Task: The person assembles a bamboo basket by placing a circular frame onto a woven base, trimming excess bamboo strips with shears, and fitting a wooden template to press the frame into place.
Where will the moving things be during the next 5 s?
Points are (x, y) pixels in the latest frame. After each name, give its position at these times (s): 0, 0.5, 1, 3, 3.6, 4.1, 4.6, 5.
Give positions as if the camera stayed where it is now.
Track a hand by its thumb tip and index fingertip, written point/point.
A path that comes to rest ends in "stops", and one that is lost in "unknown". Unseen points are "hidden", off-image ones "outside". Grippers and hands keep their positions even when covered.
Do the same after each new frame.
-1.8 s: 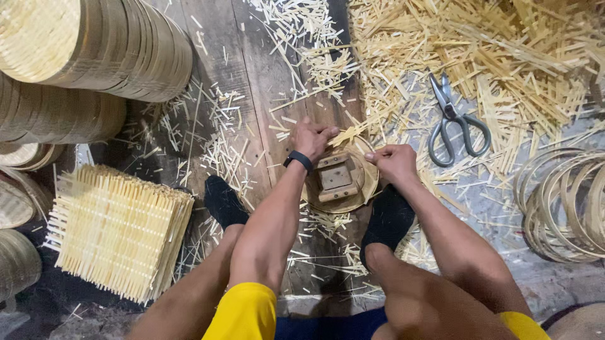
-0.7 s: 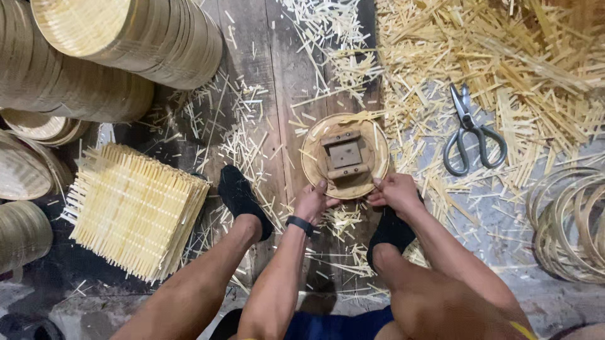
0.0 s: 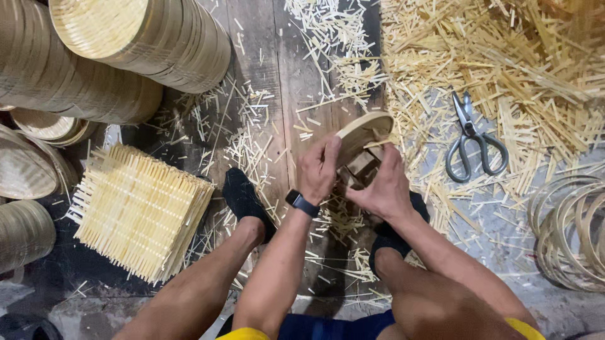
round wooden template with handle: (364, 154) (388, 162) (459, 160) (389, 150) (327, 144) (327, 144) hidden hidden
round woven bamboo tray: (357, 142) (332, 149) (341, 166) (88, 12) stops
woven bamboo base mat: (138, 212) (138, 212) (138, 212) (138, 212) (122, 215) (99, 204) (329, 147) (334, 141)
left hand: (336, 140)/(338, 129) (292, 121)/(296, 123) (368, 174)/(338, 139) (290, 108)/(287, 108) (192, 207)/(153, 177) (140, 188)/(145, 187) (324, 177)/(323, 165) (295, 150)/(290, 147)
right hand: (347, 186)/(383, 140) (386, 187)/(419, 139) (433, 172)/(482, 138) (434, 152)/(425, 130) (382, 176)/(377, 178) (386, 178)/(383, 180) (383, 151)/(386, 146) (382, 153)/(389, 145)

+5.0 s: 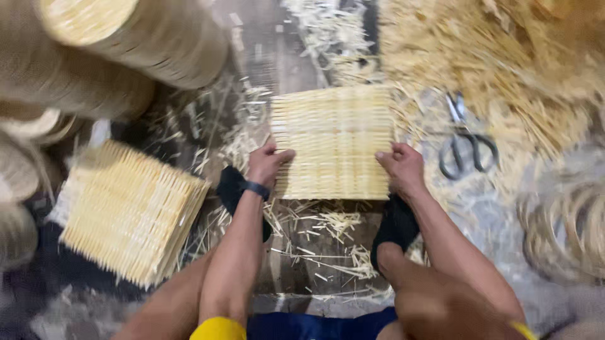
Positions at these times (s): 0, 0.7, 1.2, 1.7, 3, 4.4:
bamboo hoop frame: hidden hidden outside outside (340, 164) (334, 141)
left hand: (293, 154)/(287, 151) (264, 141)/(244, 133) (282, 127)/(254, 107) (361, 153)/(355, 136) (264, 125)/(292, 133) (291, 144)/(285, 139)
right hand: (377, 155)/(384, 148) (582, 257)/(586, 256) outside outside (420, 118)/(403, 125) (379, 131)/(382, 124)

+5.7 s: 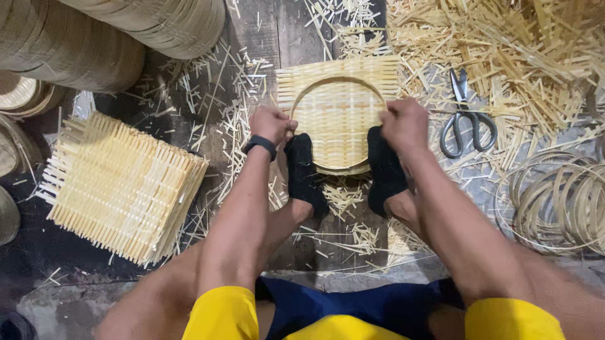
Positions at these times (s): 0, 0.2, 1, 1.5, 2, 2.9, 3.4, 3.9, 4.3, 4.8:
round wooden template with handle: hidden hidden hidden hidden (351, 105) (342, 126) (340, 118) (354, 121) (368, 122) (367, 124)
woven bamboo base mat: (338, 113) (347, 104) (343, 111) (342, 115) (353, 112) (345, 124) (340, 118) (355, 120) (370, 121) (370, 123)
bamboo hoop frame: (338, 123) (346, 116) (342, 113) (341, 117) (349, 111) (342, 127) (338, 120) (351, 121) (364, 123) (365, 125)
metal shears: (465, 114) (465, 114) (465, 114) (465, 114) (465, 114) (441, 150) (394, 131) (414, 131) (428, 122) (425, 118)
left hand: (294, 121)/(289, 117) (316, 87)/(311, 71) (338, 67)/(334, 71) (333, 66)/(322, 70) (334, 140)/(341, 130) (356, 137)/(351, 112) (352, 142)/(331, 95) (377, 134)/(349, 92) (381, 140)/(376, 93) (381, 132)/(356, 86)
right hand: (382, 116)/(385, 109) (322, 155)/(331, 120) (353, 68)/(349, 63) (386, 56)/(375, 69) (477, 143)/(492, 131) (430, 158)/(432, 165) (380, 139)/(393, 156) (418, 142)/(431, 137) (425, 130)/(441, 123) (427, 128)/(448, 125)

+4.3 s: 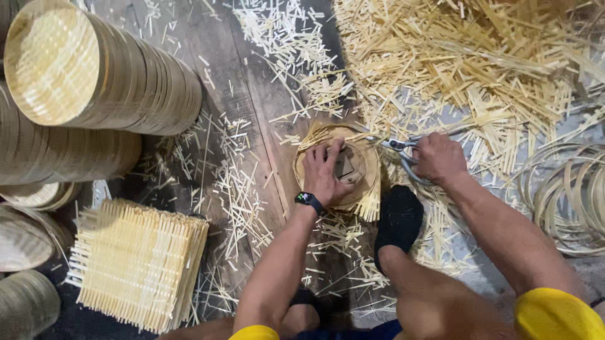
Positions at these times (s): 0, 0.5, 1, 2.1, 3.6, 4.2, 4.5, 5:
round wooden template with handle: (340, 166) (344, 166) (349, 164) (337, 166) (338, 174) (345, 183) (346, 183) (340, 182)
woven bamboo base mat: (338, 167) (340, 168) (344, 168) (334, 167) (337, 175) (345, 183) (346, 183) (339, 183)
bamboo hoop frame: (337, 167) (340, 168) (344, 166) (335, 167) (337, 175) (345, 183) (346, 183) (339, 183)
metal shears: (408, 149) (405, 146) (389, 144) (400, 142) (388, 141) (435, 133) stops
left hand: (358, 180)/(341, 139) (359, 170)/(322, 135) (367, 162)/(333, 140) (357, 170)/(316, 148) (327, 193)/(354, 170) (334, 144)/(329, 147) (335, 144)/(320, 139) (301, 182)/(299, 182)
right hand: (406, 158)/(423, 147) (408, 155)/(431, 148) (395, 152)/(418, 141) (404, 155)/(426, 144) (396, 149)/(410, 146) (370, 165)/(375, 166) (370, 164)/(377, 167) (374, 181)/(375, 181)

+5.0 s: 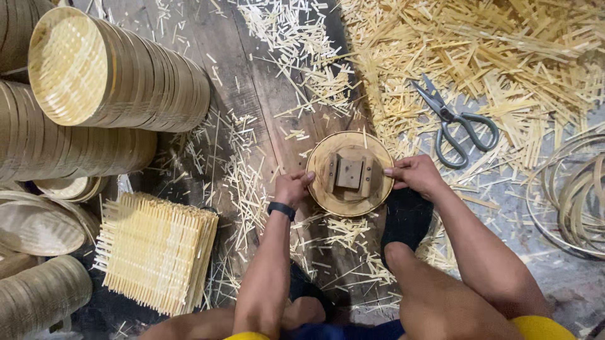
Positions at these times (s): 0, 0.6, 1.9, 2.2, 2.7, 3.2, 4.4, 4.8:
round wooden template with handle: (350, 174) (344, 160) (426, 159) (382, 171) (290, 167) (290, 167) (290, 167) hidden
woven bamboo base mat: (350, 174) (345, 160) (309, 157) (289, 129) (9, 69) (36, 82) stops
bamboo hoop frame: (350, 174) (345, 160) (309, 157) (289, 129) (9, 69) (36, 82) stops
woven bamboo base mat: (154, 252) (154, 252) (154, 252) (154, 252) (154, 252) (154, 252) (204, 176) (313, 155)
left hand: (312, 173)/(310, 174) (330, 189)/(335, 185) (321, 152)/(306, 138) (324, 160)/(323, 142) (82, 98)/(84, 83) (109, 107)/(87, 89) (245, 195)/(250, 191) (289, 172)/(264, 166)
right hand: (386, 172)/(388, 172) (377, 178)/(379, 182) (449, 160)/(436, 147) (416, 176)/(404, 148) (400, 159)/(385, 158) (393, 159)/(378, 163) (370, 150)/(358, 154) (356, 149)/(360, 145)

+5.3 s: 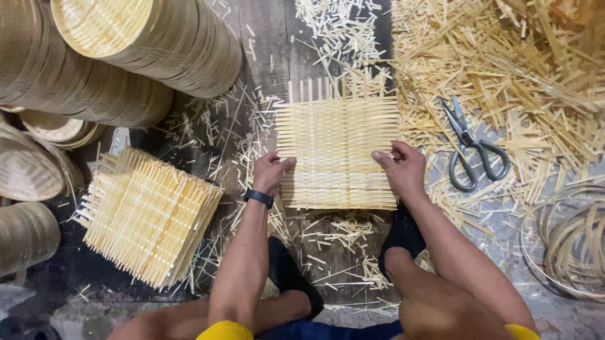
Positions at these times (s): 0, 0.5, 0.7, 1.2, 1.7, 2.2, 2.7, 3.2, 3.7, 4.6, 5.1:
bamboo hoop frame: hidden hidden hidden (436, 200) (417, 257) (411, 281) (350, 167) (359, 181) (346, 143) (346, 151) (349, 153)
left hand: (294, 161)/(288, 156) (274, 156)/(261, 149) (271, 152)/(257, 146) (384, 138)/(390, 128) (353, 178)/(371, 195) (325, 148)/(336, 197) (268, 127)/(290, 125) (285, 126)/(285, 150) (283, 133)/(290, 129) (305, 158)/(300, 147) (307, 156)/(303, 151)
right hand: (375, 154)/(385, 149) (542, 204)/(569, 200) (555, 263)/(576, 263) (453, 230)/(451, 219) (388, 202)/(380, 188) (347, 203)/(353, 205) (434, 115)/(412, 119) (435, 126)/(405, 146) (407, 138)/(403, 137) (389, 138)/(392, 136) (393, 140)/(397, 137)

